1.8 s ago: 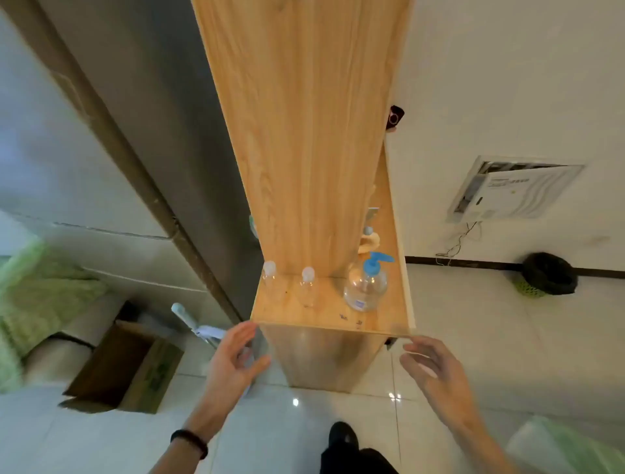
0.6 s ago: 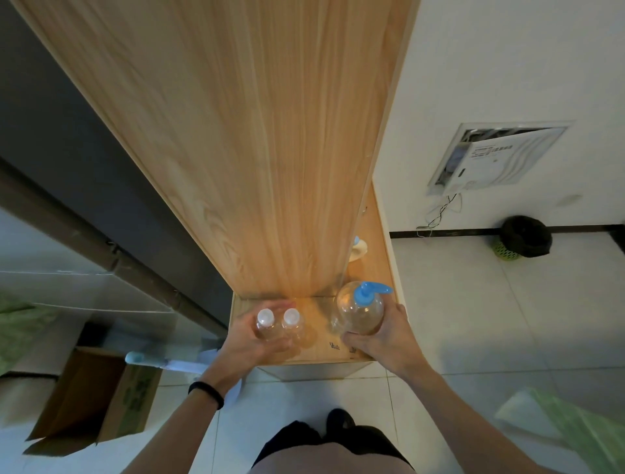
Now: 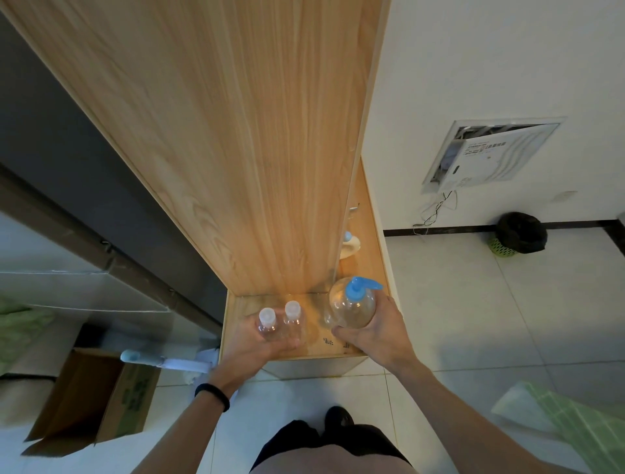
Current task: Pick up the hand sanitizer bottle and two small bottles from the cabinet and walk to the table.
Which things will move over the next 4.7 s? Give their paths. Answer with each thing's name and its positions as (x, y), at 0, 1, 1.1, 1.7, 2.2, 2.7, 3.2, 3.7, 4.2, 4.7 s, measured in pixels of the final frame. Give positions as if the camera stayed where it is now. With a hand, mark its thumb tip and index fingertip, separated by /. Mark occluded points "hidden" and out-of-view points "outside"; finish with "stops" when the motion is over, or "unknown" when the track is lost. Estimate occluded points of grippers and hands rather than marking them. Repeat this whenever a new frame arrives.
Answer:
hand sanitizer bottle with blue pump: (353, 302) (428, 438) (424, 472) outside outside hidden hidden hidden hidden hidden
small clear plastic bottle: (270, 330) (322, 382) (320, 393) outside outside hidden hidden hidden hidden hidden
small clear plastic bottle: (295, 326) (353, 384) (351, 400) outside outside hidden hidden hidden hidden hidden
small translucent white bottle cap: (267, 316) (332, 341) (334, 353) outside outside hidden hidden hidden hidden hidden
small translucent white bottle cap: (292, 309) (366, 347) (367, 364) outside outside hidden hidden hidden hidden hidden
left hand: (298, 341)/(297, 318) (349, 401)/(356, 374) (343, 418)/(354, 389) outside outside unknown
right hand: (329, 330)/(358, 287) (422, 450)/(438, 411) outside/(430, 443) outside outside unknown

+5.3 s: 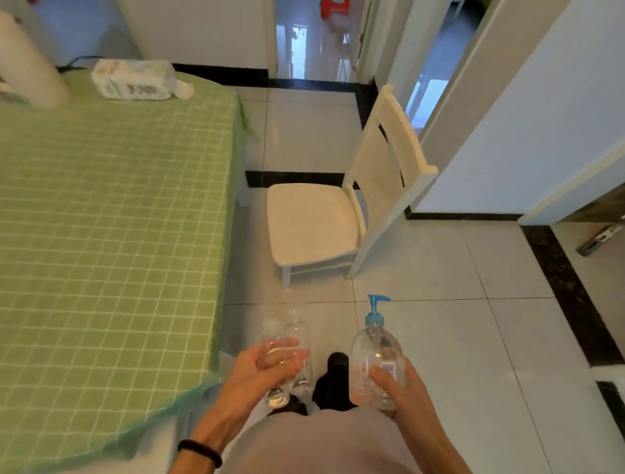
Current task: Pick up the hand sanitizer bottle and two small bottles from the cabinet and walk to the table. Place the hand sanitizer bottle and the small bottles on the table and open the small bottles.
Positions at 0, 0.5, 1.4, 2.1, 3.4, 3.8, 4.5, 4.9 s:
hand sanitizer bottle with blue pump: (376, 364) (343, 213) (218, 157) (171, 142) (171, 127) (159, 130) (139, 128) (141, 129)
small clear plastic bottle: (274, 366) (271, 250) (171, 222) (145, 195) (160, 155) (151, 159) (127, 163) (129, 164)
small clear plastic bottle: (298, 353) (287, 231) (174, 198) (145, 176) (168, 141) (158, 145) (134, 147) (136, 146)
small translucent white bottle cap: (271, 326) (258, 224) (142, 207) (122, 190) (152, 143) (142, 147) (117, 152) (117, 153)
small translucent white bottle cap: (293, 315) (274, 199) (140, 175) (112, 162) (159, 130) (148, 134) (123, 136) (123, 135)
left hand: (304, 373)/(297, 348) (298, 242)/(282, 245) (189, 211)/(177, 208) (159, 182)/(147, 191) (175, 156)/(160, 146) (164, 158)/(147, 152) (144, 162)/(122, 153) (141, 169)/(125, 166)
right hand: (359, 369)/(374, 347) (330, 214)/(336, 207) (216, 159)/(217, 164) (177, 150)/(171, 151) (182, 139)/(163, 121) (168, 146)/(153, 122) (147, 145)/(133, 121) (154, 139)/(138, 118)

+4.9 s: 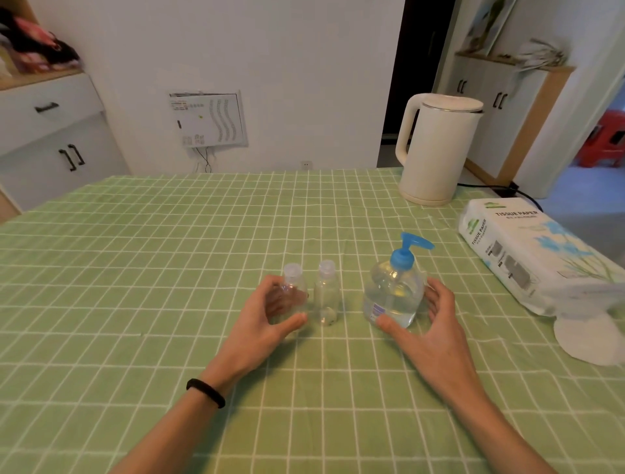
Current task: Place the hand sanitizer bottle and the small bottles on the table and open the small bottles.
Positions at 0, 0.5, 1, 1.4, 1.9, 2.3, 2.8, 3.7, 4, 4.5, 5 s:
small clear plastic bottle: (294, 296) (328, 349) (333, 369) (334, 365) (333, 363) (297, 348) (237, 303) (243, 307) stops
small clear plastic bottle: (327, 294) (327, 294) (327, 294) (327, 294) (327, 294) (327, 294) (327, 294) (326, 293) (344, 337) (334, 386) (338, 377)
small translucent white bottle cap: (292, 272) (375, 338) (384, 359) (381, 350) (380, 351) (431, 321) (457, 318) (462, 321) stops
small translucent white bottle cap: (327, 268) (327, 268) (327, 268) (327, 268) (327, 268) (327, 268) (327, 268) (327, 267) (383, 318) (383, 371) (382, 360)
left hand: (302, 318)/(294, 291) (348, 386)/(338, 332) (346, 400)/(344, 349) (345, 395)/(344, 344) (342, 397)/(339, 342) (309, 373)/(306, 334) (250, 325)/(241, 294) (330, 309)/(318, 289) (358, 350)/(345, 323) (341, 409)/(340, 364) (340, 398)/(339, 356)
right hand: (375, 319)/(421, 278) (382, 340)/(381, 337) (372, 356)/(375, 358) (371, 358)/(378, 315) (381, 359)/(380, 312) (416, 327)/(419, 311) (444, 323)/(450, 304) (389, 347)/(389, 355) (376, 334)/(375, 312) (370, 370)/(360, 359) (383, 369)/(381, 327)

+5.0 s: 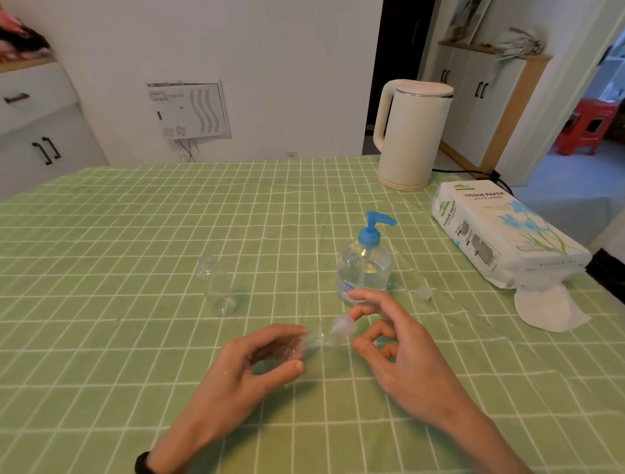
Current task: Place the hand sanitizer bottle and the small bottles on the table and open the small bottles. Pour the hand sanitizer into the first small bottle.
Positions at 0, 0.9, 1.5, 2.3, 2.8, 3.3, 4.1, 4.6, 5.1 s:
hand sanitizer bottle with blue pump: (364, 269) (364, 269) (365, 271) (365, 312) (365, 332) stops
small clear plastic bottle: (303, 345) (282, 317) (284, 312) (284, 316) (289, 320) (293, 321) (306, 306) (307, 303) (311, 309)
small translucent white bottle cap: (343, 326) (457, 296) (443, 301) hidden hidden hidden hidden hidden hidden
left hand: (305, 364)/(306, 328) (278, 342)/(278, 310) (280, 329)/(279, 301) (282, 330)/(281, 303) (285, 337)/(282, 308) (287, 338)/(287, 308) (307, 319)/(303, 286) (308, 318)/(307, 282) (314, 324)/(312, 289)
right hand: (350, 339)/(346, 299) (450, 299)/(450, 279) (361, 274)/(358, 225) (340, 284)/(382, 282) (347, 311)/(371, 290) (372, 271)/(376, 277) (351, 209)/(329, 239) (349, 229)/(332, 258) (350, 239)/(335, 268)

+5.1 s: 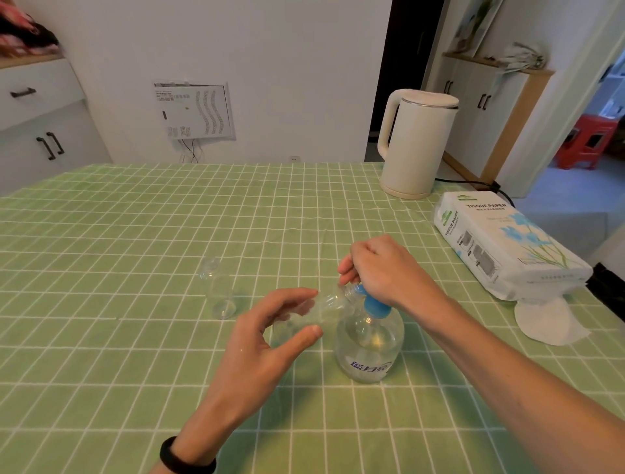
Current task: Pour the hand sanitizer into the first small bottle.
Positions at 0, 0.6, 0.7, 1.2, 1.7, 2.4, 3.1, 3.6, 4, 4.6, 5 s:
right hand: (354, 245)/(338, 274) (356, 246)/(340, 268) (354, 252)/(338, 272) (356, 248)/(348, 265) (355, 256)/(338, 272) (354, 260)/(335, 272) (355, 260)/(337, 271) (353, 252)/(337, 263) (352, 259)/(337, 271) (351, 258)/(337, 273) (347, 250)/(343, 269)

